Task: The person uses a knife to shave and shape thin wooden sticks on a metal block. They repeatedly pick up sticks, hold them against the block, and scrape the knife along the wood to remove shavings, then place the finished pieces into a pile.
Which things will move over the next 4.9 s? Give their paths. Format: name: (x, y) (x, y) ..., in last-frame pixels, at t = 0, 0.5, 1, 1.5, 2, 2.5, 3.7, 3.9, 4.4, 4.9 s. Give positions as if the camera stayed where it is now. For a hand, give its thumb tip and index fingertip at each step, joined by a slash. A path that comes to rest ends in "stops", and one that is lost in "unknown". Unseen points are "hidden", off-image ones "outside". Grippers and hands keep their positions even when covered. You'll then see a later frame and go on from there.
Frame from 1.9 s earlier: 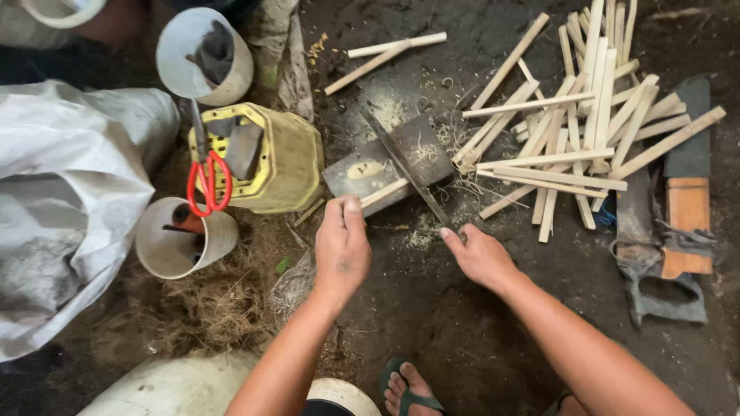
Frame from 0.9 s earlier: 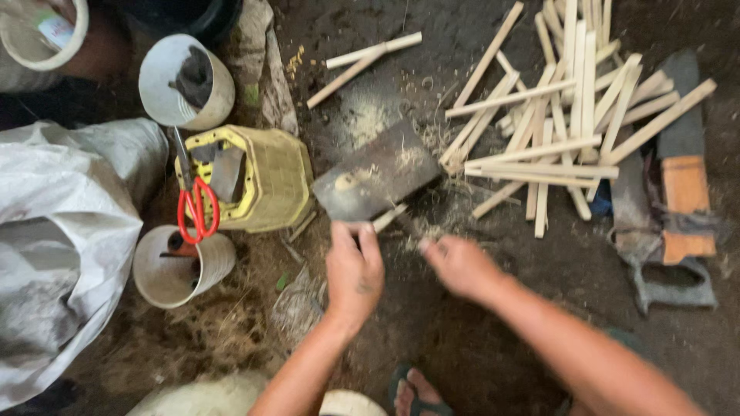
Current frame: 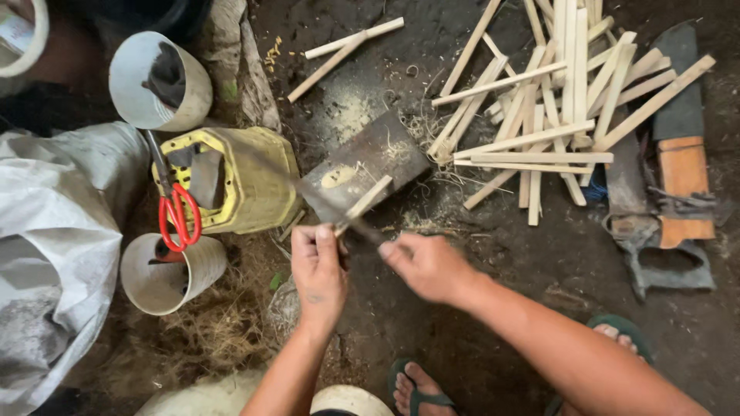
long dark-bladed knife: (338, 215) (371, 191) (375, 190) (310, 216) (344, 211) (369, 205) (329, 223) (373, 199) (374, 208) (384, 204)
thin pale wooden stick: (356, 210) (354, 218) (352, 221) (359, 216) (363, 214) (362, 217) (360, 216) (358, 219) (349, 231) (352, 227)
left hand: (323, 230)/(328, 240) (328, 231)/(334, 243) (326, 229)/(332, 240) (345, 240)/(333, 237) (351, 245)/(345, 243) (345, 242)/(337, 242) (342, 252)/(338, 238) (340, 248)/(336, 238) (336, 253)/(333, 247) (338, 257)/(336, 246)
right hand: (387, 249)/(405, 263) (401, 223)/(415, 241) (409, 215)/(423, 231) (386, 263)/(400, 274) (405, 245)/(421, 259) (405, 245)/(418, 256) (392, 264)/(410, 275) (413, 233)/(429, 246) (410, 241)/(420, 249) (406, 244)/(420, 264)

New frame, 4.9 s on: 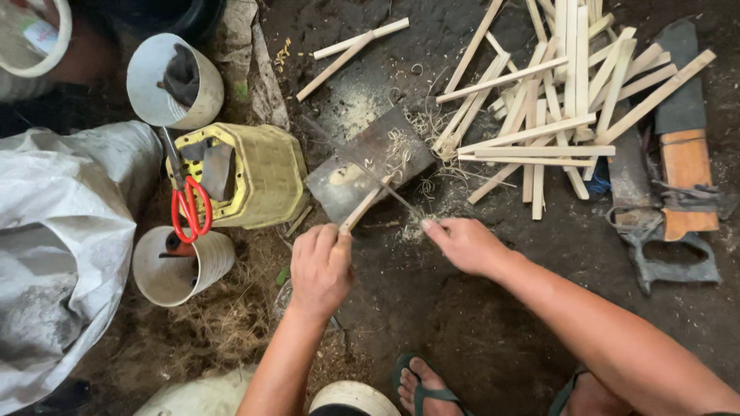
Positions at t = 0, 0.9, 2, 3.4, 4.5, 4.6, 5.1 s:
long dark-bladed knife: (391, 192) (362, 228) (393, 197) (399, 185) (338, 218) (331, 218) (374, 197)
left hand: (346, 241)/(344, 229) (341, 243)/(341, 231) (356, 242)/(349, 234) (339, 237)/(331, 236) (329, 222)/(330, 236) (329, 223)/(330, 235) (334, 222)/(332, 225)
right hand: (413, 231)/(427, 252) (424, 252)/(431, 260) (413, 219)/(429, 243) (422, 207)/(441, 223) (388, 254)/(401, 273) (388, 257)/(405, 276) (411, 232)/(422, 245)

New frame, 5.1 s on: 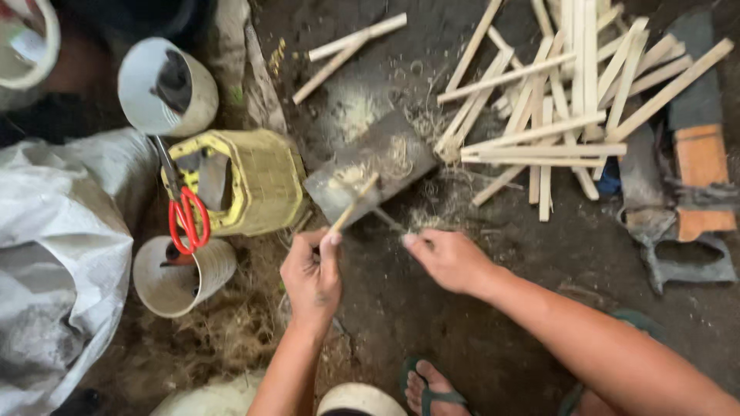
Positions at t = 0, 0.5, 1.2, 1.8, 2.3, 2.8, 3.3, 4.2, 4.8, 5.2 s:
long dark-bladed knife: (372, 208) (398, 205) (388, 221) (388, 221) (388, 221) (388, 221) (388, 221) (418, 188) (388, 205) (395, 199)
thin pale wooden stick: (346, 215) (323, 225) (408, 196) (427, 192) (446, 183) (460, 179) (455, 186) (341, 208) (357, 213) (359, 220)
left hand: (333, 235)/(330, 238) (290, 243)/(285, 241) (341, 246)/(346, 236) (372, 249)/(376, 235) (391, 242)/(386, 227) (396, 248)/(393, 225) (400, 245)/(412, 233) (298, 216)/(313, 220) (333, 237)/(341, 231) (331, 241)/(339, 235)
right hand: (410, 242)/(422, 254) (425, 224)/(450, 230) (450, 191)/(437, 181) (427, 188)/(419, 188) (463, 163)/(447, 173) (486, 156)/(469, 153) (458, 165)/(446, 163) (454, 231)/(467, 214) (410, 235)/(424, 249) (419, 234)/(433, 249)

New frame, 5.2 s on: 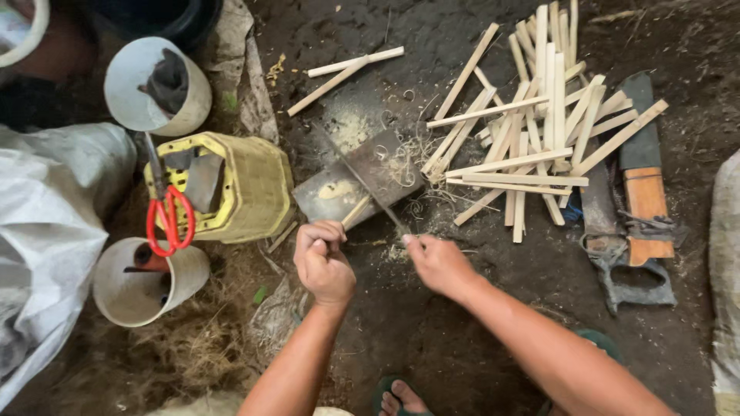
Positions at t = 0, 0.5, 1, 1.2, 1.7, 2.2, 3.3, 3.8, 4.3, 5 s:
long dark-bladed knife: (382, 203) (353, 217) (388, 203) (377, 214) (417, 198) (415, 195) (416, 197) (434, 203) (390, 214) (358, 208)
thin pale wooden stick: (346, 222) (350, 212) (346, 213) (346, 216) (317, 147) (302, 79) stops
thin pale wooden stick: (509, 163) (509, 163) (509, 163) (509, 163) (509, 163) (509, 163) (337, 195) (346, 202) (352, 206) (346, 199)
left hand: (320, 239)/(328, 233) (319, 237)/(327, 229) (317, 237)/(327, 230) (316, 236)/(324, 230) (264, 158)/(267, 149) (319, 143)/(317, 148) (319, 188)/(312, 160) (320, 216)/(316, 194) (337, 225)/(336, 207) (336, 218)/(322, 223)
right hand: (402, 239)/(413, 255) (400, 252)/(408, 264) (412, 245)/(423, 262) (412, 242)/(422, 253) (430, 243)/(458, 202) (485, 193)/(489, 180) (438, 245)/(463, 215) (437, 241)/(452, 234) (405, 254)/(407, 253) (389, 238)/(397, 257)

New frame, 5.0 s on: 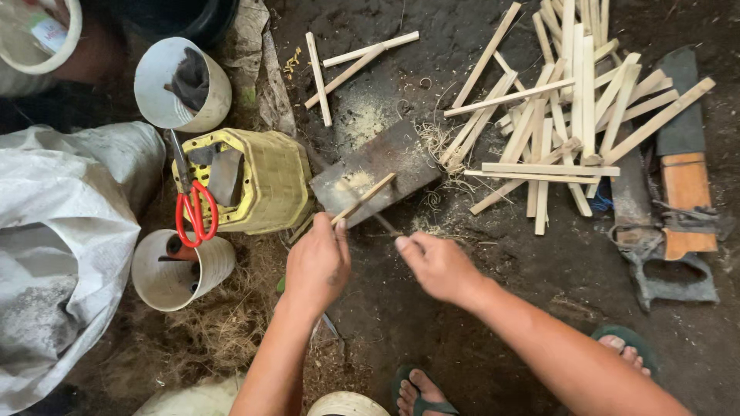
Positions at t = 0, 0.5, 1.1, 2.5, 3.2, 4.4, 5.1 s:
long dark-bladed knife: (370, 213) (383, 208) (370, 226) (357, 217) (353, 220) (393, 202) (376, 211)
right hand: (399, 244)/(410, 262) (411, 236)/(422, 245) (408, 267)/(416, 276) (410, 261)/(424, 272) (403, 264)/(416, 271) (420, 240)/(432, 251) (408, 251)/(421, 263)

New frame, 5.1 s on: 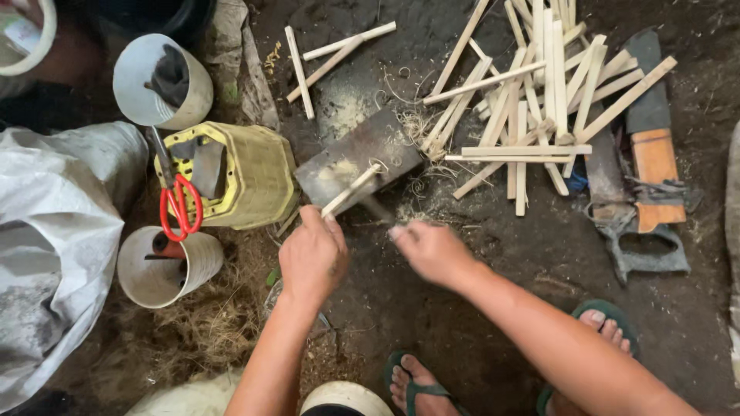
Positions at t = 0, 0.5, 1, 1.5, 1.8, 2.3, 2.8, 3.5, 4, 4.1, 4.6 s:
long dark-bladed knife: (364, 199) (369, 203) (389, 186) (359, 210) (340, 200) (361, 196) (384, 199) (383, 204) (376, 211) (344, 215) (347, 206)
right hand: (396, 235)/(409, 247) (402, 233)/(412, 239) (410, 218)/(422, 237) (391, 239)/(402, 244) (387, 240)/(403, 241) (407, 229)/(417, 239) (407, 232)/(415, 244) (416, 235)/(424, 241) (409, 248)/(423, 260) (395, 252)/(407, 259) (396, 244)/(412, 243)

